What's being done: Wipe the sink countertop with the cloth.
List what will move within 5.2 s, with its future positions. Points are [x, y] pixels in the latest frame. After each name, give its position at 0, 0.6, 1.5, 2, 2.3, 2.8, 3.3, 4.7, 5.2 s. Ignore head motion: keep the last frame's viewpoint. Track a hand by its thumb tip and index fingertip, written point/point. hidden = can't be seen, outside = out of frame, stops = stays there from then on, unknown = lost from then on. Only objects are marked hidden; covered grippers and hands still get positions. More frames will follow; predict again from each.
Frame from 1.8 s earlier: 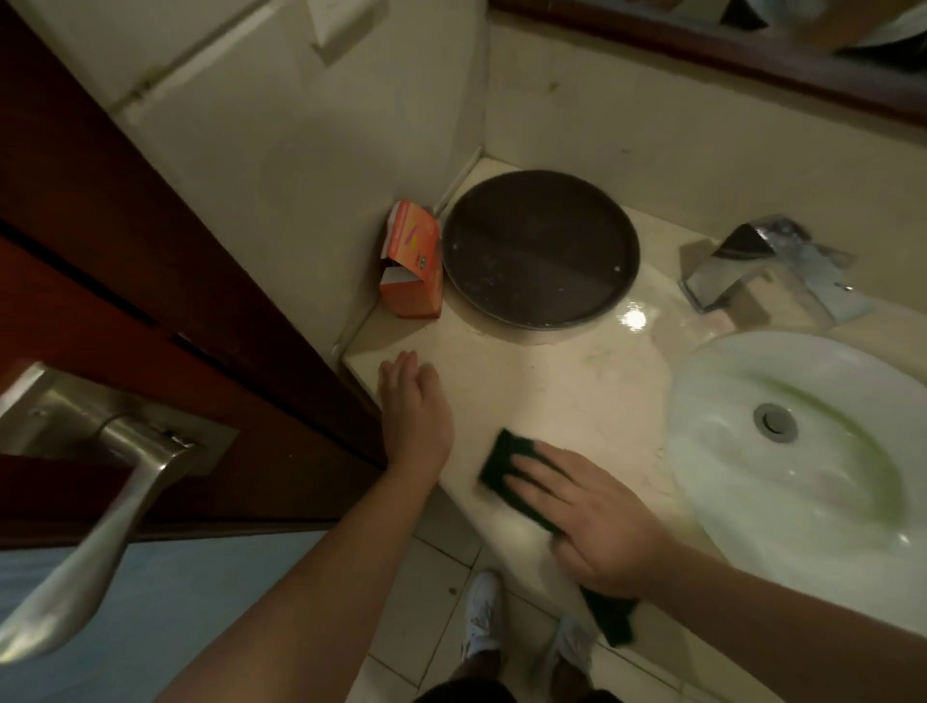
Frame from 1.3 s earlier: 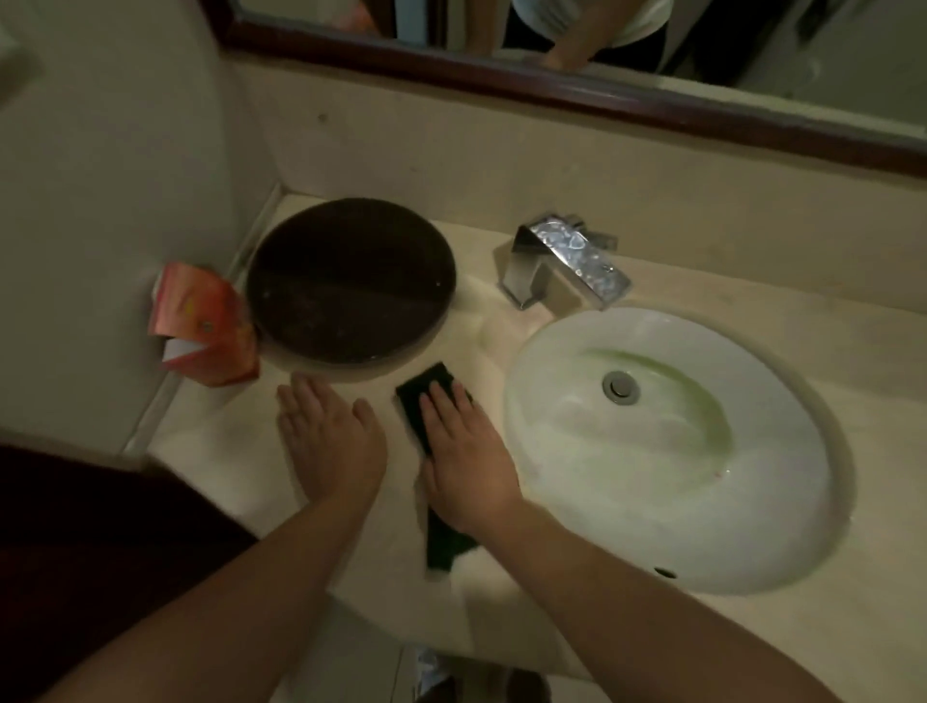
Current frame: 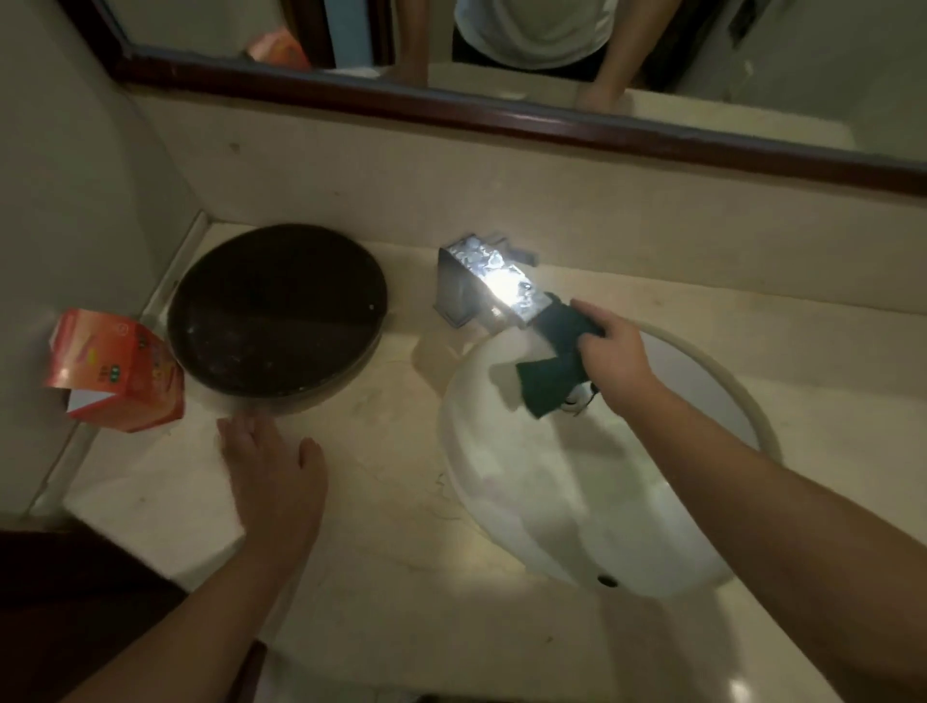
dark green cloth: [558, 355] [617, 445] [399, 519] [365, 605] [540, 644] [645, 652] [860, 650] [309, 461] [256, 478]
left hand: [306, 445]/[261, 410] [578, 417]/[579, 398] [370, 471]/[334, 424] [404, 602]/[368, 530] [598, 645]/[540, 558] [543, 623]/[527, 565] [541, 596]/[490, 541] [298, 474]/[289, 426] [320, 457]/[272, 420]
right hand: [589, 345]/[574, 304] [684, 441]/[683, 395] [455, 504]/[462, 499] [686, 628]/[664, 639] [751, 686]/[734, 686] [604, 646]/[600, 574] [835, 616]/[881, 584] [324, 455]/[324, 402] [468, 534]/[479, 478]

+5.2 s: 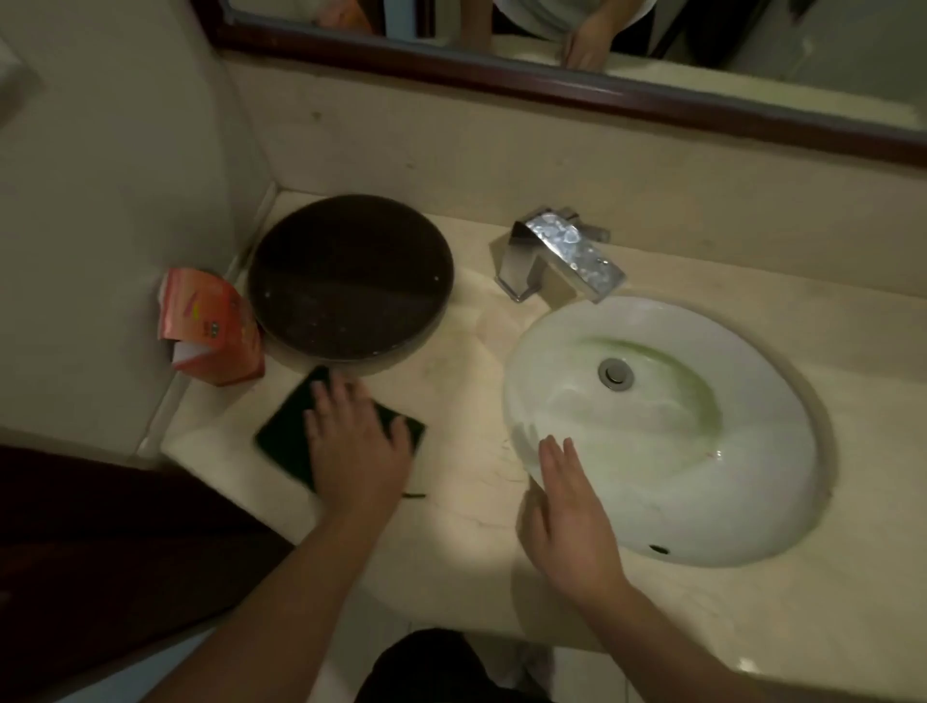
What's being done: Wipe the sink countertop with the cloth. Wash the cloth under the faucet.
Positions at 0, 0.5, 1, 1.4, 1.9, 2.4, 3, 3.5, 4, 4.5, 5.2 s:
dark green cloth: [336, 435] [497, 564] [640, 604] outside [761, 598] [789, 527] [492, 499] [508, 459] [565, 354] [587, 336] [604, 313]
left hand: [394, 419]/[348, 383] [564, 563]/[511, 507] [632, 553]/[608, 505] [619, 536]/[574, 484] [622, 533]/[584, 476] [512, 496]/[475, 453] [481, 487]/[476, 433] [508, 449]/[497, 431] [571, 335]/[520, 327] [579, 293]/[598, 293] [570, 304]/[577, 300]
right hand: [536, 496]/[544, 446] [645, 571]/[635, 515] [655, 601]/[652, 534] outside [754, 596]/[804, 537] [795, 517]/[784, 506] [481, 497]/[475, 439] [628, 335]/[622, 308] [596, 229]/[585, 231] [601, 310]/[587, 311] [610, 257]/[598, 292]

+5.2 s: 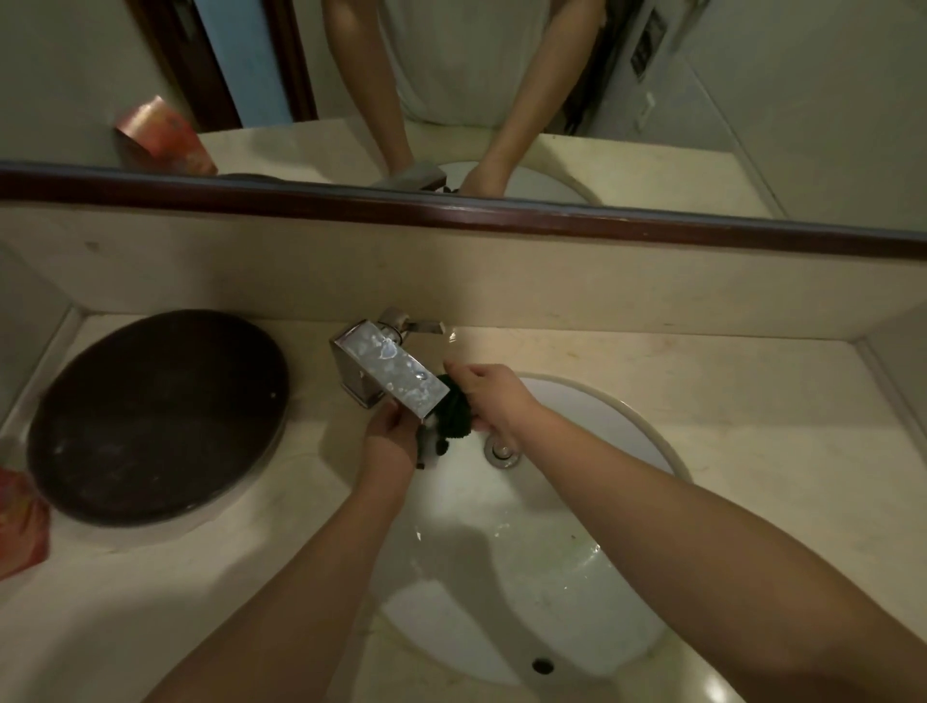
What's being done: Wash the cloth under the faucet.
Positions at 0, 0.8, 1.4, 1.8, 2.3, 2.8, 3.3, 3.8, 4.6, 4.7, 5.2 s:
dark green cloth: [449, 415] [463, 422] [449, 442] [456, 469] [460, 424] [451, 436] [440, 440] [454, 438] [438, 434] [441, 433] [447, 450]
left hand: [413, 409]/[423, 401] [408, 406]/[413, 393] [406, 399]/[414, 387] [430, 430]/[434, 396] [455, 444]/[457, 438] [427, 390]/[446, 390] [402, 392]/[424, 395] [424, 393]/[436, 392] [406, 387]/[433, 384] [409, 390]/[431, 398] [410, 390]/[427, 393]
right hand: [442, 358]/[441, 392] [463, 377]/[479, 395] [476, 390]/[484, 395] [432, 444]/[435, 405] [468, 402]/[445, 398] [464, 416]/[456, 429] [447, 401]/[433, 419] [468, 421]/[452, 426] [446, 404]/[435, 414] [434, 400]/[437, 418] [480, 422]/[448, 446]

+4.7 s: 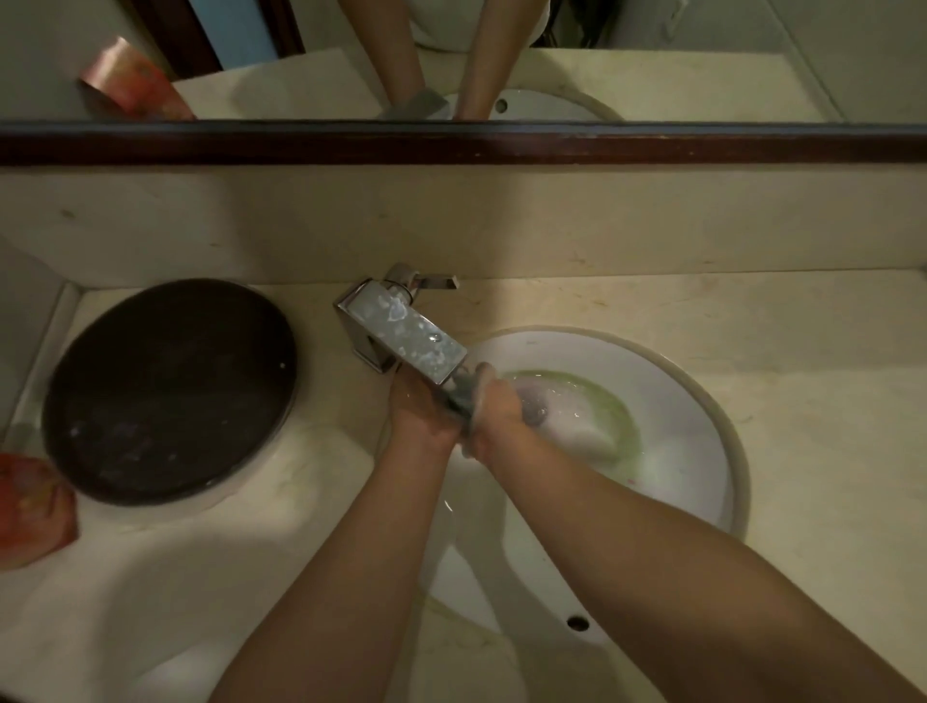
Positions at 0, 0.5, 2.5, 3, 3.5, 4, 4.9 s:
dark green cloth: [461, 396] [468, 414] [463, 402] [478, 404] [469, 408] [484, 422] [675, 472]
left hand: [424, 353]/[447, 360] [425, 353]/[443, 354] [453, 370]/[441, 360] [435, 344]/[447, 344] [433, 344]/[441, 344] [454, 356]/[460, 359] [675, 375]/[663, 419]
right hand: [451, 361]/[456, 380] [501, 382]/[469, 409] [451, 389]/[450, 391] [490, 330]/[479, 344] [454, 270]/[438, 274] [477, 277]/[444, 298] [670, 532]/[651, 513]

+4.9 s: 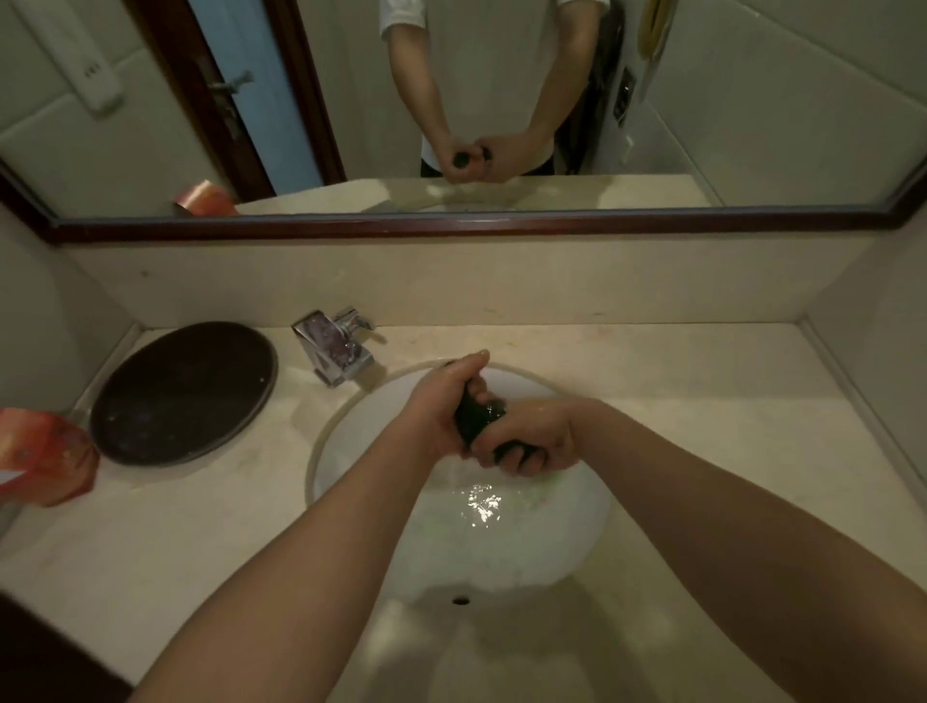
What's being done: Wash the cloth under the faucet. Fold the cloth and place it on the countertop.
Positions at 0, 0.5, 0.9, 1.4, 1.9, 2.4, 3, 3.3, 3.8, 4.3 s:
dark green cloth: [485, 425] [463, 410] [474, 360] [413, 339] [429, 353] [421, 390] [434, 373] [423, 324] [423, 309] [448, 338]
left hand: [490, 360]/[471, 383] [448, 364]/[456, 374] [425, 391]/[416, 301] [432, 296]/[440, 295] [400, 337]/[407, 337] [407, 411]/[400, 421] [424, 378]/[427, 370] [399, 315]/[395, 309] [367, 243]/[384, 234] [302, 207]/[297, 202]
right hand: [476, 466]/[472, 458] [469, 423]/[467, 410] [458, 391]/[457, 388] [349, 368]/[403, 376] [431, 358]/[431, 372] [437, 387]/[441, 389] [433, 351]/[440, 343] [455, 297]/[458, 308] [525, 269]/[513, 278] [555, 250]/[554, 276]

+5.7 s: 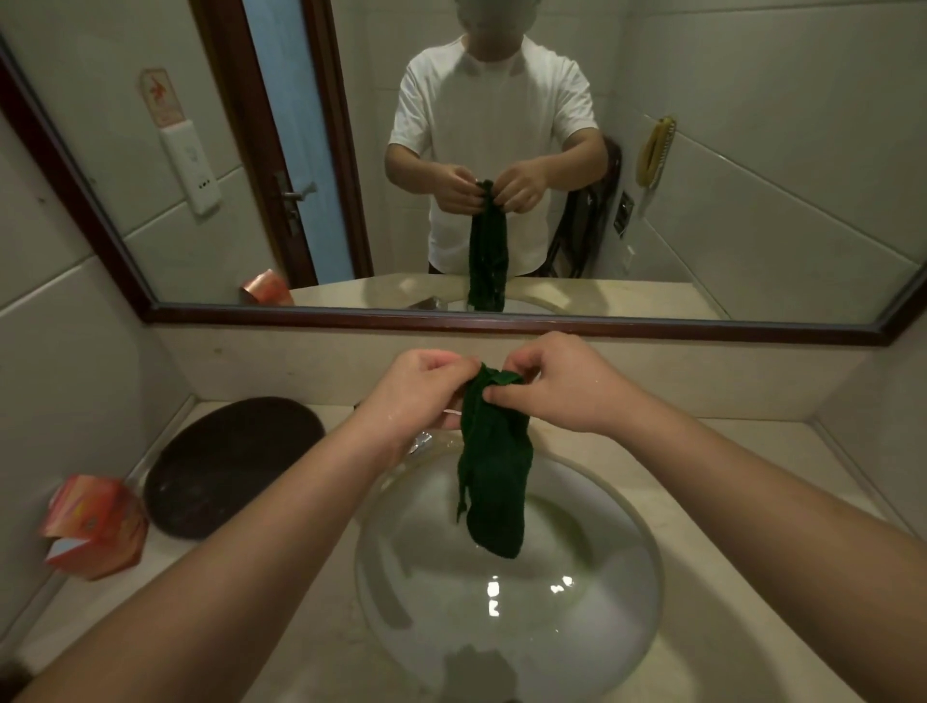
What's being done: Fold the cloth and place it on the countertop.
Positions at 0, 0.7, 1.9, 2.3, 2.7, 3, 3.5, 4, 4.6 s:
dark green cloth: [494, 457] [494, 452] [339, 481] [287, 433] [224, 511] [263, 670] [293, 638] [287, 614] [308, 604]
left hand: [483, 365]/[493, 378] [471, 341]/[482, 368] [291, 345]/[307, 367] [203, 323]/[229, 335] [118, 477]/[151, 498] [163, 699]/outside [249, 618]/[235, 586] [244, 667]/[249, 663] [276, 607]/[264, 591]
right hand: [480, 387]/[509, 402] [513, 434]/[518, 447] [373, 455]/[365, 443] [362, 365]/[371, 370] [324, 503]/[315, 483] [338, 672]/[334, 642] [345, 612]/[357, 563] [343, 622]/[341, 620] [336, 585]/[364, 581]

